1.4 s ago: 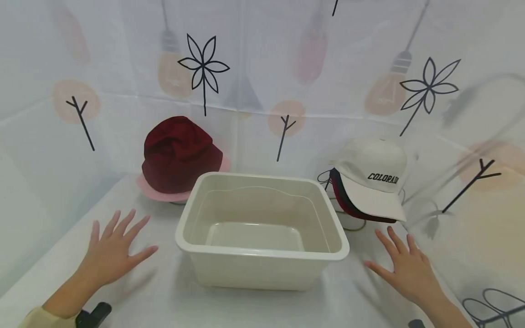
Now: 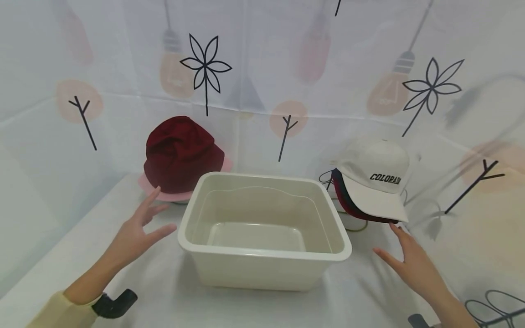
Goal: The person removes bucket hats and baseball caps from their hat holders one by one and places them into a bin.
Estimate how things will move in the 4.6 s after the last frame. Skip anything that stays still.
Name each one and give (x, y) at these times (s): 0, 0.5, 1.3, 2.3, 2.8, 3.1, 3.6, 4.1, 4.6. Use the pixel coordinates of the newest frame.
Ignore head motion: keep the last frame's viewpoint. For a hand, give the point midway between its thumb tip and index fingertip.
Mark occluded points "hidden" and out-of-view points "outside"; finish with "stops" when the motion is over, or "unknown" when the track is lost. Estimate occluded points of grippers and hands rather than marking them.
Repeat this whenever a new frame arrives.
left hand: (173, 207) (184, 205) (194, 209) stops
right hand: (394, 238) (397, 235) (414, 228) (420, 207) (415, 198) (414, 193) (412, 184) (411, 179) (409, 170)

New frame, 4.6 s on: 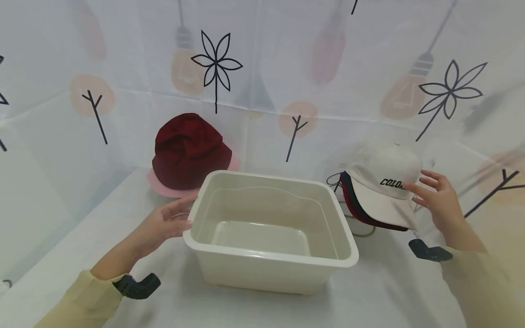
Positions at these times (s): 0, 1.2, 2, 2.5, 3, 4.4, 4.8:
white COLORADO baseball cap: (386, 182) (386, 182) (383, 183) (382, 183) hidden (397, 165) (403, 158)
right hand: (422, 177) (413, 164) (414, 169) (415, 169) unknown

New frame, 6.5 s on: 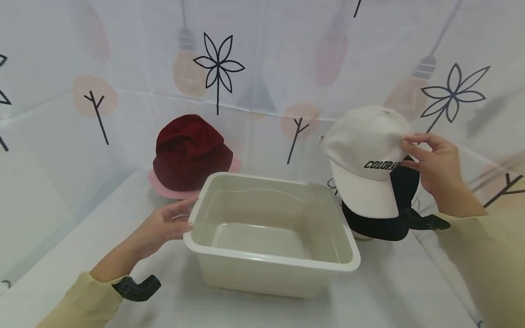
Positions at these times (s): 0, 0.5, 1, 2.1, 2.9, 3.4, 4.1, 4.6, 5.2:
white COLORADO baseball cap: (368, 157) (349, 159) (330, 161) (299, 171) (281, 189) (272, 206) (262, 219) (253, 227) (248, 233)
right hand: (411, 137) (390, 139) (371, 141) (338, 151) (315, 169) (302, 183) (284, 196) (268, 208) (260, 220)

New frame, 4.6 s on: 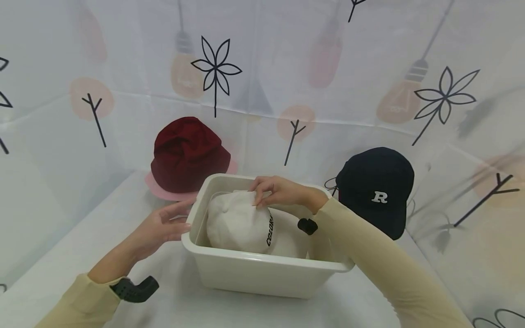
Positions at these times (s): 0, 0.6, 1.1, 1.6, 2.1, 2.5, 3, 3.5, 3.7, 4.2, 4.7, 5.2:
white COLORADO baseball cap: (250, 227) (246, 234) (246, 234) (242, 237) (241, 238) (248, 236) stops
right hand: (265, 208) (258, 221) (254, 216) (247, 231) (245, 232) (250, 218) (266, 208) (290, 208) (303, 210) (328, 215) (348, 222) (364, 226)

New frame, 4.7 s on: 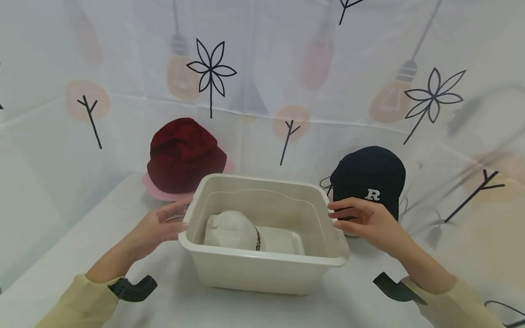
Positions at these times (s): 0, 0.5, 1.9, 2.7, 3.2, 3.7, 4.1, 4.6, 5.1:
right hand: (341, 218) (357, 222) (377, 229) (399, 205) (407, 191) (410, 187) (408, 185) (408, 177) (403, 173)

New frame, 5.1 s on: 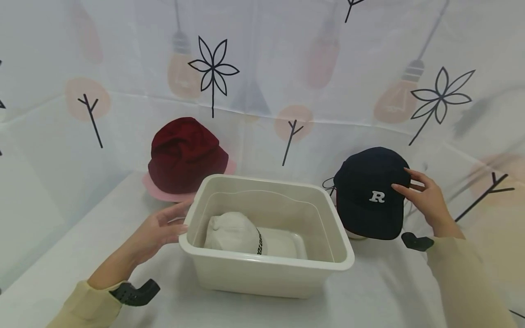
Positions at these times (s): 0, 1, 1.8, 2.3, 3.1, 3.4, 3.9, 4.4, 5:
navy baseball cap with white R: (372, 192) (372, 193) (376, 185) (382, 178) (390, 164) (386, 168) (369, 170) (345, 175) (313, 186)
right hand: (409, 175) (414, 176) (427, 167) (438, 159) (458, 146) (456, 142) (434, 139) (405, 140) (364, 148)

